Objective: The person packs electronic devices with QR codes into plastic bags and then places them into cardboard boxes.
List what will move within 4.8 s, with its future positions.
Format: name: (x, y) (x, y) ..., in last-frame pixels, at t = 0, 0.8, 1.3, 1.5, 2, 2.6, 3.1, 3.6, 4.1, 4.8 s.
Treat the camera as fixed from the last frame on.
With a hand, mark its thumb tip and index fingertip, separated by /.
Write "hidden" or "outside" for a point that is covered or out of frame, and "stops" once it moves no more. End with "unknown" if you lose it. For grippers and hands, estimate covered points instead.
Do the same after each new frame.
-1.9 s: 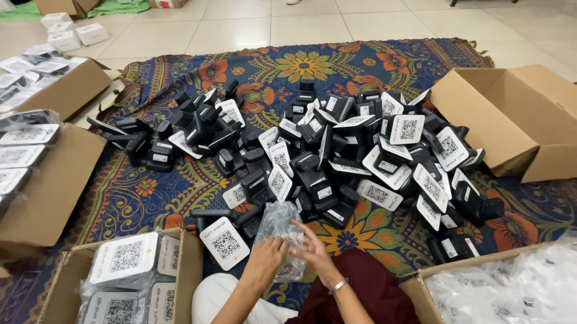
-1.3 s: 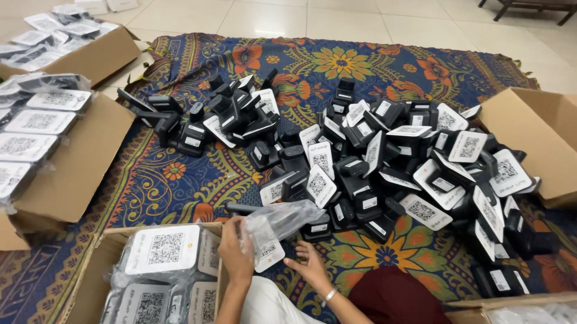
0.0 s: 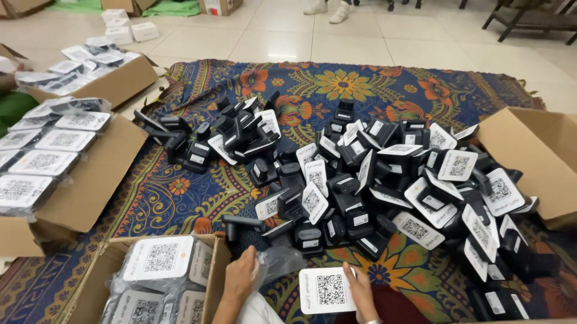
black device with white QR code face: (326, 290) (383, 275) (377, 284) (373, 271) (362, 268) (370, 243) (345, 249) (365, 309) (359, 301) (367, 297)
clear plastic bag: (276, 265) (332, 284) (309, 243) (303, 234) (303, 238) (341, 228) (326, 241) (343, 292) (339, 285) (345, 276)
left hand: (257, 258)/(253, 256) (345, 246)/(337, 246) (341, 230)/(336, 231) (341, 232)/(337, 234) (325, 260)/(328, 252) (359, 300)/(365, 284) (361, 274)/(363, 262) (337, 262)/(336, 259) (316, 277)/(322, 273) (323, 235)/(328, 232)
right hand: (345, 263)/(338, 268) (388, 250)/(368, 251) (378, 253)/(363, 255) (378, 251)/(363, 252) (359, 256)/(350, 255) (360, 264)/(355, 251) (349, 267)/(345, 256) (339, 277)/(338, 264) (339, 300)/(342, 281) (380, 261)/(379, 258)

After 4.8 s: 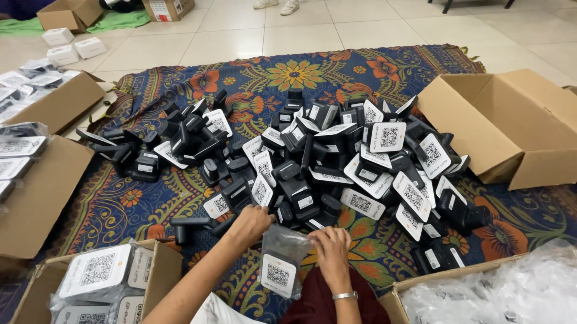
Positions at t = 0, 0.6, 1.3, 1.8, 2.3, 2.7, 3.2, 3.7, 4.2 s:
black device with white QR code face: (279, 274) (279, 274) (283, 278) (285, 274) (215, 260) (80, 323) outside outside (86, 307)
clear plastic bag: (283, 259) (280, 264) (285, 270) (285, 273) (213, 259) (80, 323) outside outside (86, 307)
left hand: (263, 223)/(269, 220) (272, 235)/(270, 227) (289, 240)/(284, 228) (297, 256)/(285, 249) (198, 267)/(208, 259) outside outside outside (308, 262)/(300, 258)
right hand: (311, 240)/(311, 236) (288, 246)/(290, 235) (294, 247)/(296, 244) (302, 244)/(300, 245) (250, 270)/(260, 251) (130, 321)/(133, 285) (112, 316)/(87, 300) outside/(87, 305) (302, 275)/(297, 255)

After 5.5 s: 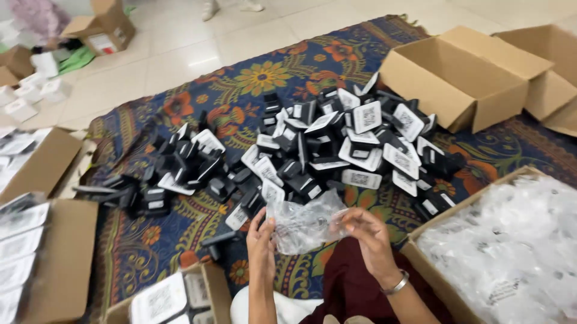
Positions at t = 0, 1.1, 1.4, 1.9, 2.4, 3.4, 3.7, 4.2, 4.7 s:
clear plastic bag: (305, 223) (294, 249) (332, 255) (342, 259) (330, 268) (298, 256) (289, 251) (285, 254) (280, 254)
left hand: (266, 218)/(269, 208) (242, 232)/(254, 235) (290, 226)/(298, 233) (301, 229)/(307, 236) (300, 234)/(300, 243) (244, 239)/(244, 245) (233, 234)/(233, 240) (228, 234)/(229, 238) (277, 241)/(244, 232)
right hand: (351, 227)/(345, 223) (349, 219)/(326, 219) (339, 243)/(324, 241) (336, 247)/(309, 236) (321, 284)/(306, 280) (348, 249)/(325, 221) (345, 242)/(338, 210) (330, 242)/(314, 224) (316, 241)/(311, 219)

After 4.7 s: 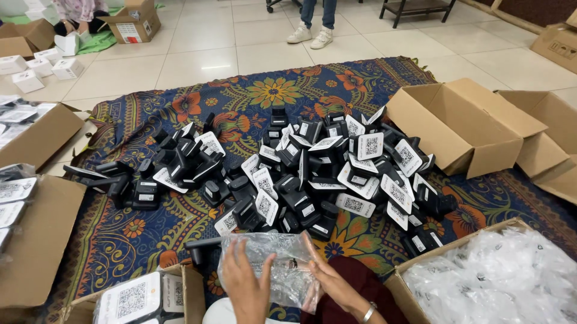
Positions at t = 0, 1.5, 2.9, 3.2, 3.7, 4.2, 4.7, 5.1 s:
clear plastic bag: (273, 267) (215, 277) (261, 280) (240, 268) (267, 273) (289, 285) (280, 279) (278, 274)
black device with white QR code face: hidden (232, 242) (290, 276) (278, 267) (266, 278) (290, 296) (283, 294) (283, 294)
left hand: (274, 254)/(242, 240) (198, 295)/(188, 264) (257, 252)/(263, 254) (278, 263)/(277, 263) (319, 277)/(316, 273) (275, 281)/(280, 278) (258, 277)/(272, 267) (249, 257)/(248, 257)
right hand: (311, 260)/(308, 238) (232, 246)/(235, 237) (312, 252)/(308, 246) (309, 256)/(303, 256) (298, 280)/(293, 275) (284, 282)/(284, 275) (311, 269)/(294, 268) (302, 248)/(302, 247)

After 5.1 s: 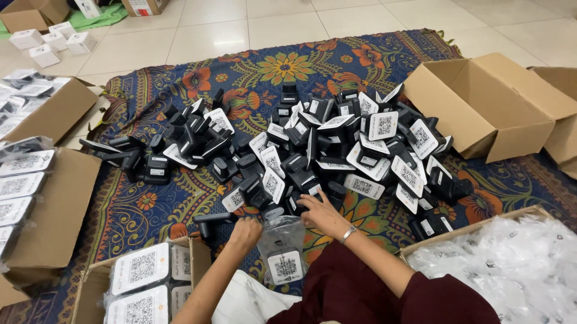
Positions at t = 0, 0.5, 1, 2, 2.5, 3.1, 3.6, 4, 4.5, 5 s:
clear plastic bag: (282, 248) (282, 247) (283, 253) (294, 267) (294, 257) (292, 232) (213, 279) outside outside outside
black device with white QR code face: (285, 266) (286, 266) (286, 264) (294, 269) (294, 257) (294, 236) (214, 279) outside outside outside
left hand: (255, 232)/(254, 232) (237, 230)/(239, 221) (272, 239)/(272, 232) (298, 264)/(292, 246) (291, 242)/(280, 240) (284, 249)/(275, 243) (235, 299)/(225, 288) outside outside (247, 283)/(231, 270)
right hand: (306, 224)/(307, 223) (306, 219)/(306, 201) (291, 235)/(286, 228) (291, 253)/(288, 250) (303, 258)/(309, 255) (301, 243)/(311, 233) (234, 282)/(231, 252) outside outside (250, 297)/(240, 281)

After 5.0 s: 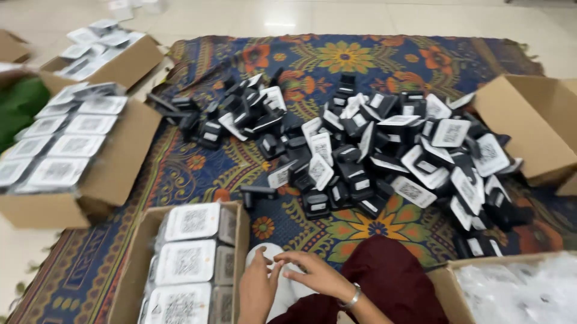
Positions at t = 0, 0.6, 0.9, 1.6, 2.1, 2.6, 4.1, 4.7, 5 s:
clear plastic bag: hidden hidden (500, 296) (466, 237) (351, 214) (327, 228) (322, 217) (329, 227) (331, 216)
left hand: (279, 263)/(265, 247) (480, 289)/(473, 274) (483, 315)/(497, 295) (433, 222)/(439, 216) (314, 217)/(317, 210) (294, 231)/(297, 225) (275, 215)/(281, 216) (279, 219)/(287, 218) (273, 216)/(280, 216)
right hand: (283, 277)/(274, 259) (503, 285)/(535, 275) (521, 299)/(555, 294) (495, 251)/(521, 246) (404, 221)/(407, 219) (382, 223)/(380, 214) (389, 226)/(386, 219) (378, 232)/(375, 225) (390, 229)/(385, 228)

